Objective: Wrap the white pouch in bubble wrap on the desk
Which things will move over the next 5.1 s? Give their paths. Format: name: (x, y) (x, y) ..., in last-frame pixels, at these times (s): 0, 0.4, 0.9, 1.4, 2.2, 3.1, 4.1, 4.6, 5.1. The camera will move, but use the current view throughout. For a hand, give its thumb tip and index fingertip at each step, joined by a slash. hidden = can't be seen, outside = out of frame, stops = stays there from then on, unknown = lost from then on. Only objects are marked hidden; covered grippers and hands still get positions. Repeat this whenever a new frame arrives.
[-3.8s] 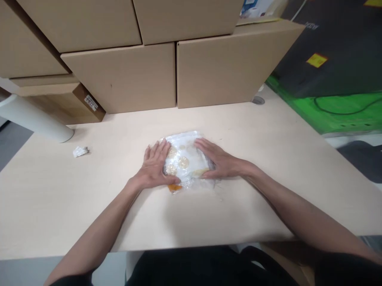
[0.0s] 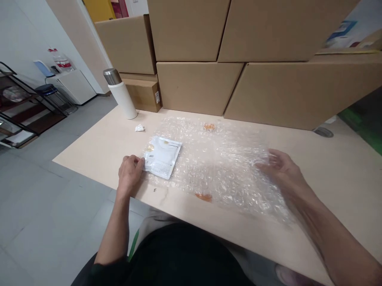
white pouch with yellow dots: (162, 156) (161, 158) (186, 151) (195, 154) (240, 148) (233, 152) (235, 168) (218, 159) (218, 160)
clear bubble wrap sheet: (213, 165) (213, 159) (214, 150) (218, 149) (236, 141) (237, 148) (238, 176) (220, 164) (220, 165)
left hand: (143, 159)/(141, 164) (143, 160)/(140, 160) (174, 160)/(182, 157) (205, 171)/(202, 160) (253, 172)/(254, 155) (232, 178)/(243, 168) (222, 161)/(224, 137) (214, 141)/(196, 130) (211, 140)/(197, 128)
right hand: (258, 159)/(268, 147) (179, 163)/(176, 154) (192, 148)/(177, 152) (204, 157)/(201, 157) (260, 154)/(256, 150) (237, 133)/(240, 132) (248, 128)/(251, 127) (231, 144)/(237, 135) (228, 147)/(236, 138)

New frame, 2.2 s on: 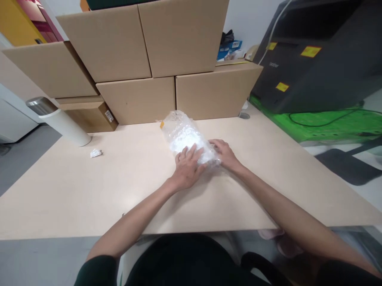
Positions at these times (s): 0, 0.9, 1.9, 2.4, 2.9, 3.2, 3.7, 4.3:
white pouch with yellow dots: (192, 148) (188, 153) (188, 167) (180, 163) (180, 164) (181, 165) (180, 163) (180, 161)
clear bubble wrap sheet: (188, 143) (190, 148) (193, 174) (183, 167) (182, 167) (182, 168) (181, 165) (181, 164)
left hand: (205, 165)/(203, 150) (194, 175)/(200, 164) (176, 165)/(175, 143) (171, 148)/(156, 141) (169, 148)/(155, 141) (177, 158)/(157, 140) (172, 160)/(156, 138) (177, 181)/(169, 145)
right hand: (206, 149)/(205, 146) (186, 136)/(189, 135) (185, 132)/(191, 130) (184, 147)/(189, 137) (182, 150)/(188, 140) (180, 161)/(182, 142) (183, 159)/(183, 141) (188, 177)/(181, 148)

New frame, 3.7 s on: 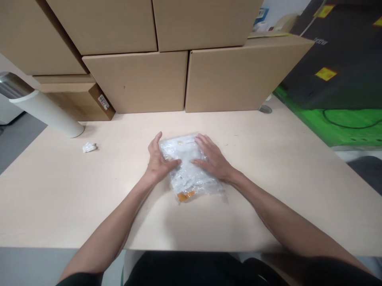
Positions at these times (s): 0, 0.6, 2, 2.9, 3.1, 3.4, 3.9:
white pouch with yellow dots: (186, 163) (187, 160) (186, 160) (186, 153) (158, 151) (155, 160) (166, 169)
clear bubble wrap sheet: (189, 168) (189, 166) (190, 165) (197, 159) (183, 151) (186, 163) (197, 164)
left hand: (178, 160)/(160, 133) (184, 186)/(175, 141) (180, 186)/(166, 141) (190, 165)/(195, 153) (133, 142)/(142, 132) (137, 169)/(135, 156) (115, 183)/(109, 182)
right hand: (192, 161)/(192, 138) (197, 182)/(189, 146) (200, 186)/(194, 147) (214, 149)/(213, 141) (229, 139)/(230, 130) (244, 133)/(247, 126) (250, 127)/(256, 128)

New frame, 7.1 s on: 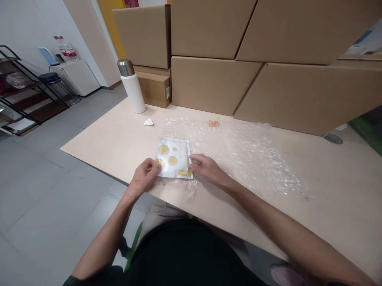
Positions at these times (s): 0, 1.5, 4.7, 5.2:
white pouch with yellow dots: (174, 158) hidden (251, 173) (229, 162)
clear bubble wrap sheet: (226, 157) hidden (271, 203) (233, 170)
left hand: (161, 165)/(155, 169) (204, 152)/(192, 138) (219, 152)/(211, 135) (216, 143)/(225, 154)

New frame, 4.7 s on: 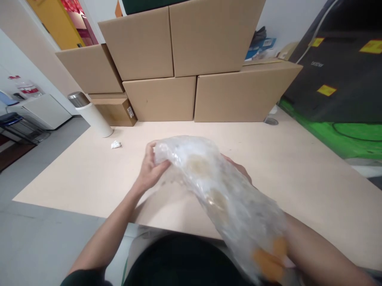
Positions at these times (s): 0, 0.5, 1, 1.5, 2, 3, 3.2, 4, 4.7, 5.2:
white pouch with yellow dots: (202, 175) (189, 168) (188, 165) (187, 166) (188, 166) (189, 164) (186, 165) (189, 165) (188, 165) (202, 159)
clear bubble wrap sheet: (220, 199) (193, 175) (190, 170) (190, 172) (190, 171) (189, 168) (187, 168) (190, 169) (190, 168) (206, 166)
left hand: (172, 163)/(163, 149) (172, 154)/(185, 162) (178, 162)/(170, 143) (187, 189)/(181, 153) (181, 177)/(178, 148) (180, 184)/(179, 147) (179, 187)/(178, 146) (175, 184)/(178, 147) (168, 174)/(175, 155) (179, 166)/(184, 152)

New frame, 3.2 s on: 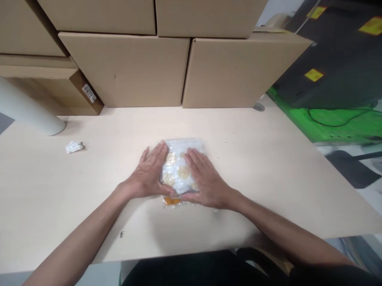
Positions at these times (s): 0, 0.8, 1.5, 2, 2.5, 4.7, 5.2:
white pouch with yellow dots: (181, 168) (184, 167) (184, 169) (205, 165) (205, 170) (164, 169) (126, 177)
clear bubble wrap sheet: (183, 172) (186, 172) (187, 173) (211, 173) (207, 174) (173, 163) (183, 166)
left hand: (174, 195)/(168, 144) (170, 193)/(168, 145) (160, 184)/(167, 159) (177, 178)/(182, 157) (219, 205)/(204, 156) (145, 181)/(144, 190) (101, 192)/(96, 203)
right hand: (180, 198)/(185, 153) (200, 195)/(194, 155) (210, 164)/(201, 150) unknown

